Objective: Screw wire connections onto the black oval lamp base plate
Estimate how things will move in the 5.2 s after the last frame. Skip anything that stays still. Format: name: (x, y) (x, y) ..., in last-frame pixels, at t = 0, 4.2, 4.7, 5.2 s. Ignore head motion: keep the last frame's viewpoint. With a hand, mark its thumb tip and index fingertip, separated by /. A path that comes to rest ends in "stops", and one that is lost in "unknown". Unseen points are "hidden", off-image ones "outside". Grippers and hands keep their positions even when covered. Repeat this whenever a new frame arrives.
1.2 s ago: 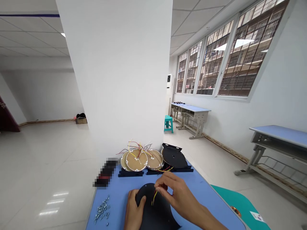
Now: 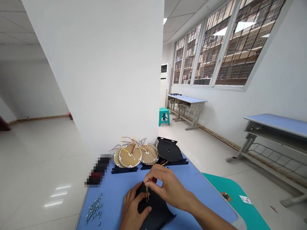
bunch of red, yellow and white wires: (147, 192) (155, 201) stops

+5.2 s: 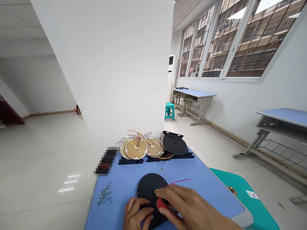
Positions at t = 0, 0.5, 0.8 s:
red and black screwdriver: (161, 204) (153, 194) (153, 191)
left hand: (151, 212)/(154, 212) (147, 217)/(153, 217) (147, 216)/(153, 216)
right hand: (162, 203)/(157, 200) (150, 198)/(150, 195) (153, 192)/(151, 190)

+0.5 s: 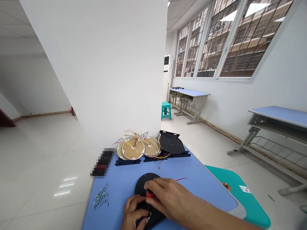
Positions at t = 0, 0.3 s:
right hand: (147, 198)/(147, 196) (150, 193)/(148, 190)

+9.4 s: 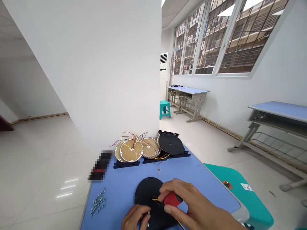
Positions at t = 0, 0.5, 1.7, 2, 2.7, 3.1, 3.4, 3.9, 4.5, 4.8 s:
red and black screwdriver: (171, 200) (173, 209) (176, 202) (172, 199) (168, 200) (171, 207) (172, 208) (172, 202) (171, 208) (170, 211)
right hand: (167, 209)/(159, 198) (173, 213)/(163, 208) (172, 205)/(173, 203) (169, 204)/(171, 202) (162, 202)/(165, 196) (171, 213)/(168, 207) (171, 212)/(168, 208) (166, 205)/(169, 202) (163, 211)/(167, 207) (166, 210)/(168, 210)

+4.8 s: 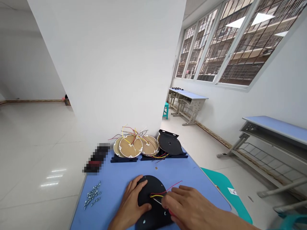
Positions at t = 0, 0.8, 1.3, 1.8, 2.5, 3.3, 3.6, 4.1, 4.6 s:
red and black screwdriver: (171, 210) (174, 201) (186, 193) (180, 192) (163, 178) (143, 163) (141, 161) (140, 163) (142, 163)
small silver screw: hidden hidden hidden hidden (144, 186) (144, 176) stops
left hand: (145, 208)/(147, 181) (147, 208)/(148, 181) (96, 205)/(97, 202) (96, 202)/(100, 201) (142, 186)/(145, 187) (142, 175)/(145, 174) (143, 174)/(146, 175) (142, 178)/(145, 175) (141, 178)/(145, 176)
right hand: (167, 208)/(169, 208) (170, 198)/(172, 203) (181, 193)/(179, 193) (177, 190)/(174, 193) (160, 176)/(158, 179) (139, 165)/(140, 162) (137, 164)/(138, 159) (136, 165)/(136, 160) (136, 169)/(138, 162)

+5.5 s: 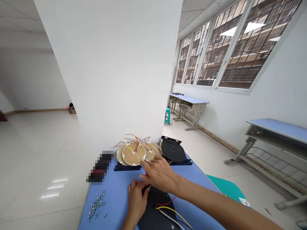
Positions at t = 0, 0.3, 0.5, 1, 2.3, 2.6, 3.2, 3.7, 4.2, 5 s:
black oval lamp base plate: (156, 210) (156, 210) (156, 210) (156, 210) (158, 218) stops
red and black screwdriver: (147, 173) (147, 174) (148, 175) (148, 176) (153, 187) (149, 192) (147, 197) (146, 202) (144, 199) (137, 194)
left hand: (147, 188)/(151, 185) (146, 188)/(151, 186) (147, 188)/(151, 186) (146, 188)/(152, 185) (117, 217)/(122, 211) (132, 213)/(132, 206) (134, 212)/(134, 206) (136, 208)/(137, 204) (139, 203)/(139, 202) (139, 209)/(137, 199)
right hand: (143, 175)/(140, 167) (142, 178)/(142, 169) (144, 176)/(143, 169) (146, 178)/(142, 169) (148, 191)/(143, 183) (144, 196)/(139, 187) (143, 200)/(138, 192) (141, 205)/(138, 198) (139, 202)/(137, 198) (129, 200)/(131, 186)

